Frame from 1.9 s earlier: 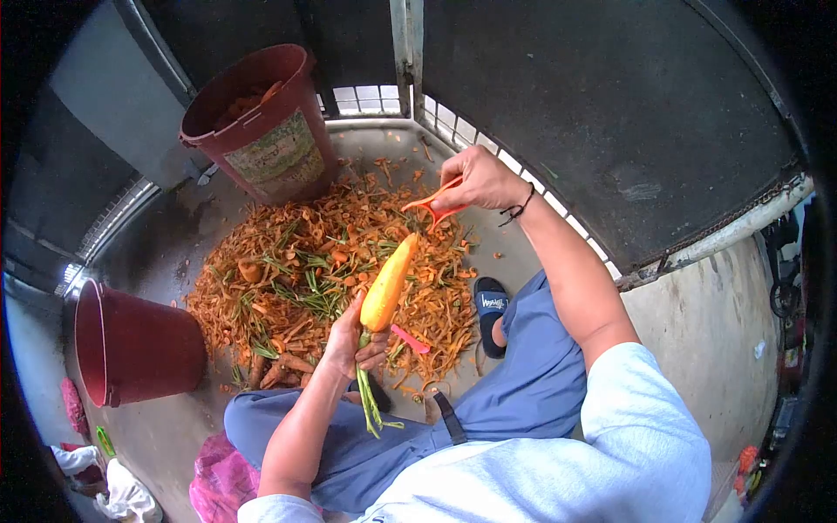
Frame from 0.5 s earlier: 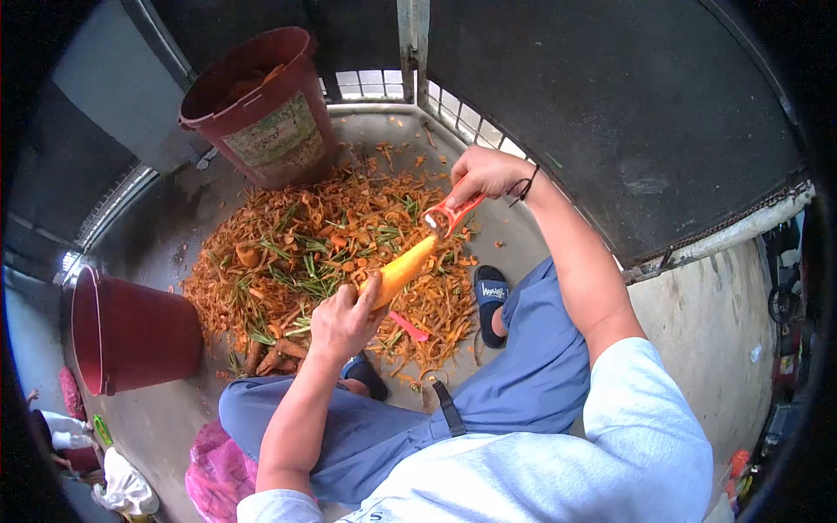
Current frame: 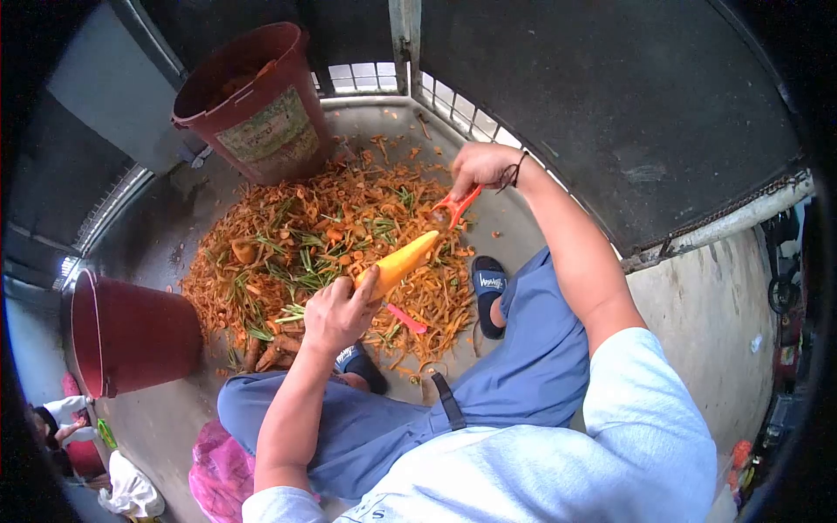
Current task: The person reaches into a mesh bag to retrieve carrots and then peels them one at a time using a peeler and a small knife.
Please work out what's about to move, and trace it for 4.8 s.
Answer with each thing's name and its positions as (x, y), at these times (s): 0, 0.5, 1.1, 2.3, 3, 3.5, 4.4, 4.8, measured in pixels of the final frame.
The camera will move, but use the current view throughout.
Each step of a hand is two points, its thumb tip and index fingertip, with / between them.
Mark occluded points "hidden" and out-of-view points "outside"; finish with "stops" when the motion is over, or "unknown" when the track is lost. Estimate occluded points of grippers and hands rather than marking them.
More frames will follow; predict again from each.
large peeled carrot: (396, 265) (391, 256) (374, 240) (312, 265) (302, 268) (330, 298) (339, 287) (340, 285)
orange plastic peeler: (455, 207) (405, 191) (410, 157) (391, 243) (413, 274) stops
small red-handled knife: (404, 318) (404, 318) (404, 318) (404, 318) (389, 309) (357, 248) (365, 209) (368, 194)
left hand: (374, 300)/(376, 267) (391, 294)/(373, 270) (363, 271)/(372, 266) (314, 246)/(313, 247) (315, 263)/(306, 259) (339, 286)/(337, 279) (360, 296)/(352, 282) (310, 265)/(347, 265)
right hand: (451, 200)/(460, 194) (404, 186)/(418, 195) (413, 164)/(414, 160) (392, 236)/(398, 246) (407, 319)/(413, 312) (388, 240)/(404, 246) (402, 226)/(429, 234) (393, 207)/(401, 211)

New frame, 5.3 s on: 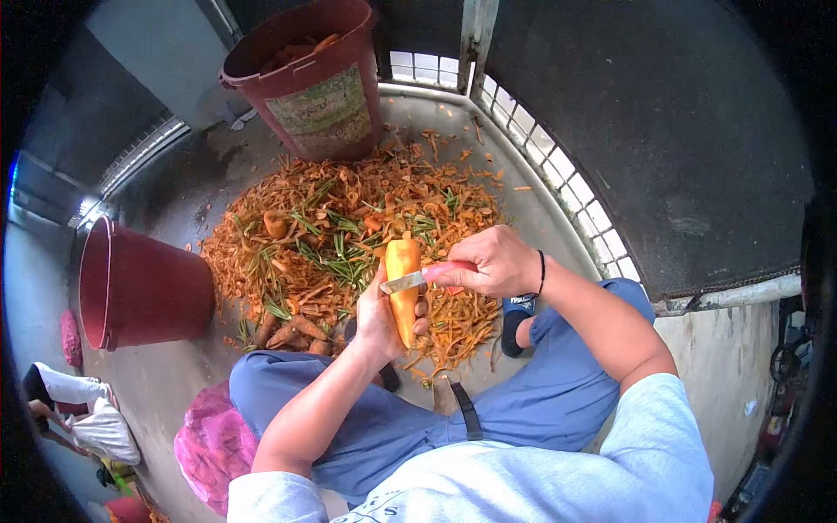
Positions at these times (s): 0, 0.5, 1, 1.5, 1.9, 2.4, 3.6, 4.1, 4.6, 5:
large peeled carrot: (404, 289) (407, 291) (409, 295) (422, 303) (409, 294) (420, 292) (432, 287) (433, 289) (429, 284) (419, 275)
small red-handled knife: (426, 275) (431, 256) (428, 283) (465, 206) (430, 282) (457, 233) (460, 248) (475, 225) (478, 215) (437, 272)
left hand: (379, 263)/(415, 264) (381, 262)/(418, 270) (384, 266)/(421, 270) (397, 270)/(437, 282) (383, 265)/(420, 271) (392, 265)/(427, 271) (430, 295)/(426, 262) (442, 303)/(428, 265) (446, 297)/(423, 256) (434, 306)/(425, 260)
right hand: (442, 285)/(470, 273) (445, 263)/(474, 257) (445, 285)/(472, 281) (468, 211)/(498, 223) (445, 284)/(478, 277) (471, 231)/(499, 239) (472, 252)/(503, 247) (482, 230)/(512, 233) (481, 218)/(509, 225) (459, 279)/(471, 265)

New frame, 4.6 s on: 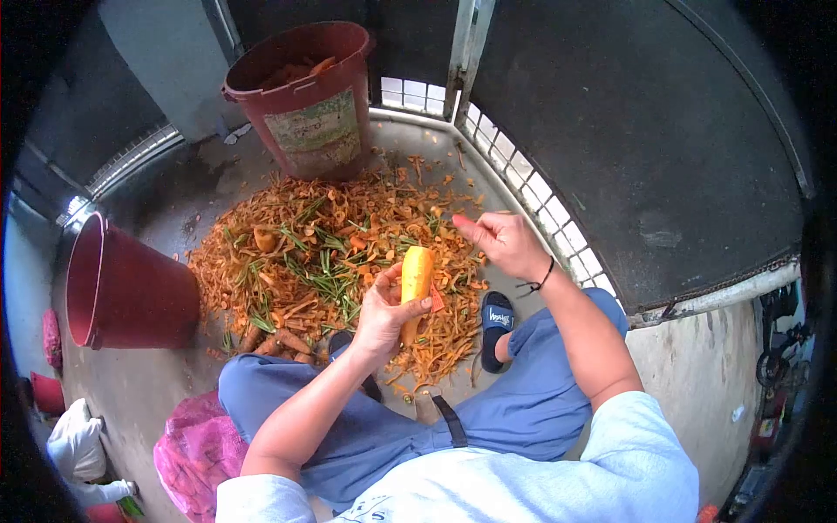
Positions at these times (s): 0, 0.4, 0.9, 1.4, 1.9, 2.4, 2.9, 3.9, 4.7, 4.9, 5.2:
large peeled carrot: (416, 289) (407, 281) (405, 275) (400, 275) (404, 280) (399, 275) (405, 277) (408, 280) (399, 268) stops
small red-handled knife: (462, 222) (426, 271) (414, 291) (411, 289) (421, 267) (414, 284) (458, 209) (455, 216) (418, 281) (412, 280) (417, 271)
left hand: (431, 300)/(410, 264) (421, 308)/(412, 268) (429, 304)/(417, 280) (425, 303)/(410, 279) (424, 308)/(411, 282) (421, 302)/(407, 278) (424, 312)/(408, 278) (425, 310)/(406, 279) (416, 297)/(402, 264) stops
right hand: (464, 230)/(488, 238) (443, 283)/(454, 272) (429, 294)/(454, 295) (425, 295)/(453, 295) (433, 276)/(460, 276) (428, 289)/(456, 289) (454, 221)/(481, 238) (459, 228)/(485, 232) (430, 287)/(455, 285) (425, 289)/(452, 286) (432, 276)/(456, 271)

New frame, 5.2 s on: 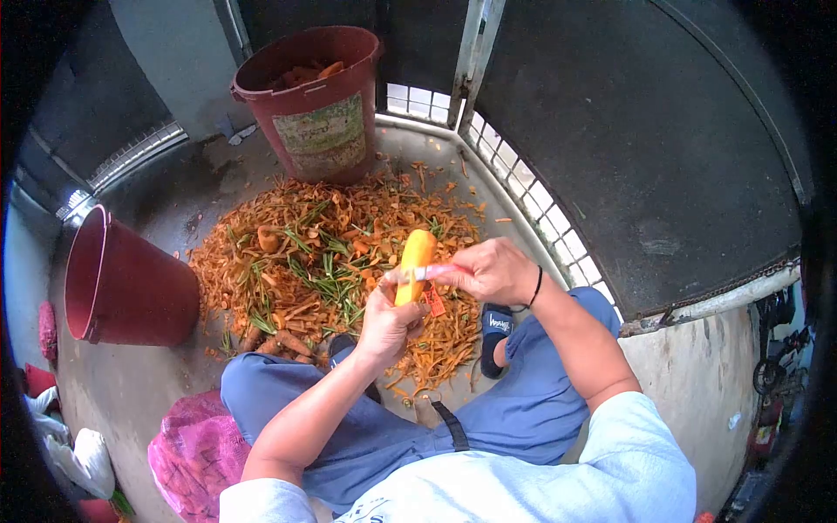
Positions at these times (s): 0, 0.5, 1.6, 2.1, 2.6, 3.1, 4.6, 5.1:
large peeled carrot: (413, 271) (410, 268) (407, 275) (401, 267) (397, 267) (421, 277) (408, 270) (430, 278)
small red-handled knife: (426, 272) (433, 256) (418, 269) (409, 280) (464, 201) (463, 214) (457, 208) (469, 202)
left hand: (428, 305)/(414, 269) (422, 303)/(407, 265) (387, 269)/(412, 280) (374, 267)/(401, 276) (375, 266)/(400, 273) (400, 269)/(423, 288) (384, 266)/(406, 278) (409, 275)/(421, 286)
right hand: (442, 276)/(464, 273) (445, 263)/(466, 264) (428, 278)/(446, 273) (419, 290)/(443, 287) (463, 210)/(472, 232) (444, 230)/(462, 214) (459, 216)/(476, 231) (462, 227)/(483, 223)

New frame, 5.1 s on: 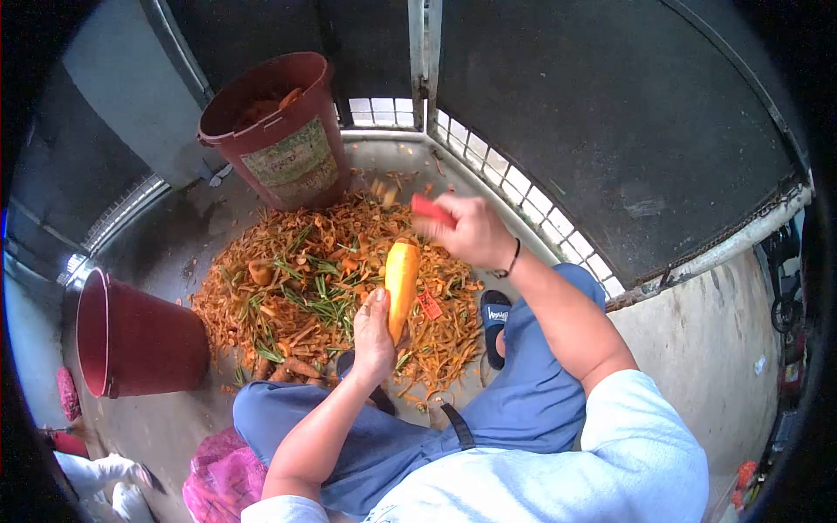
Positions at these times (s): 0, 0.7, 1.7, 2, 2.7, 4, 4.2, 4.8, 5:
large peeled carrot: (400, 288) (388, 285) (406, 276) (402, 290) (383, 300) (389, 292) stops
small red-handled knife: (421, 207) (404, 258) (430, 209) (417, 234) (394, 276) (412, 241) (407, 263) (407, 261) (418, 227)
left hand: (377, 288)/(394, 296) (361, 282)/(388, 299) (395, 293)/(395, 275) (405, 291)/(409, 279) (353, 278)/(393, 291) (367, 280)/(391, 274) (369, 280)/(385, 268) (369, 280)/(379, 272) (379, 284)/(383, 267)
right hand: (417, 233)/(441, 224) (416, 269)/(436, 260) (420, 224)/(421, 233) (409, 255)/(402, 253) (408, 283)/(432, 271) (420, 250)/(451, 247) (415, 264)/(446, 262) (415, 266)/(436, 261) (422, 237)/(454, 239)

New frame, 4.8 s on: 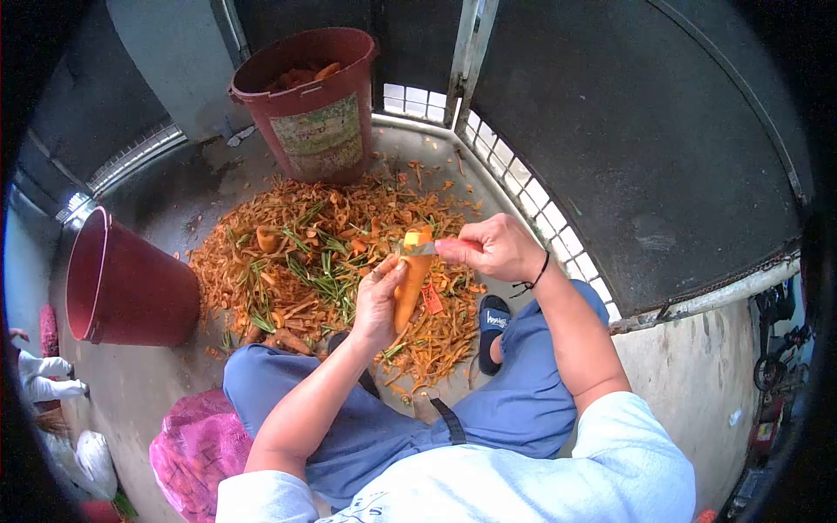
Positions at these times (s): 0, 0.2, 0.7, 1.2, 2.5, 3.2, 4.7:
large peeled carrot: (411, 276) (411, 278) (420, 276) (409, 270) (404, 280) (383, 255) (408, 270)
small red-handled knife: (437, 248) (453, 217) (456, 217) (456, 213) (424, 262) (419, 275) (437, 250)
left hand: (396, 261)/(403, 255) (405, 266)/(409, 250) (423, 276)/(420, 254) (391, 257)/(401, 245) (384, 254)/(413, 261) (355, 245)/(369, 236) (391, 256)/(410, 257)
right hand: (445, 254)/(463, 254) (457, 227)/(484, 235) (464, 225)/(486, 235) (449, 223)/(468, 236) (433, 266)/(464, 268) (398, 299)/(398, 275) (446, 257)/(472, 260)

